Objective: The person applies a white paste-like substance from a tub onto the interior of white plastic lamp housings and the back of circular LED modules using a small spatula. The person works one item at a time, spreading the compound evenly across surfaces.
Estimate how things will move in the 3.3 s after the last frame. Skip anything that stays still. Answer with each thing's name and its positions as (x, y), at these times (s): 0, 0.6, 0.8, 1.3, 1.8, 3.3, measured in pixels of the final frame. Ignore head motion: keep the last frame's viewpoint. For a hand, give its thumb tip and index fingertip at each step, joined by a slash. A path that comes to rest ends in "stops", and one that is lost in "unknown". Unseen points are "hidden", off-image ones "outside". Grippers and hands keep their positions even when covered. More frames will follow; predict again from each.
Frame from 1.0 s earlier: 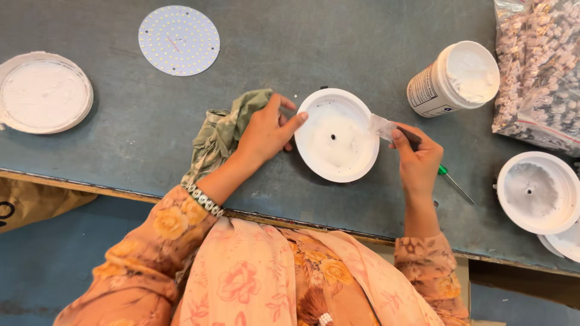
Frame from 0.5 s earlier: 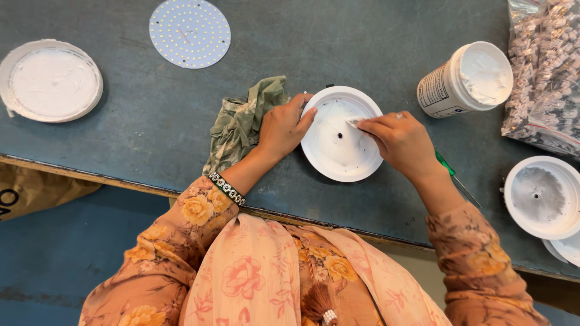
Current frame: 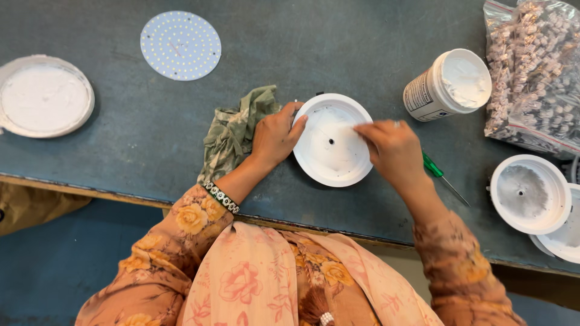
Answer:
small flat metal spatula: (361, 131) (373, 145) (413, 145) (397, 138) (384, 138) (295, 160)
circular LED module: (180, 45) (180, 45) (180, 45) (190, 33) (196, 26) (259, 131)
left hand: (307, 118)/(303, 106) (315, 115)/(308, 107) (302, 78)/(287, 51) (214, 56)/(172, 4) (110, 8)/outside (255, 135)/(238, 54)
right hand: (363, 136)/(357, 129) (383, 151)/(381, 140) (429, 148)/(422, 137) (416, 139)/(409, 137) (406, 141)/(399, 138) (306, 188)/(299, 173)

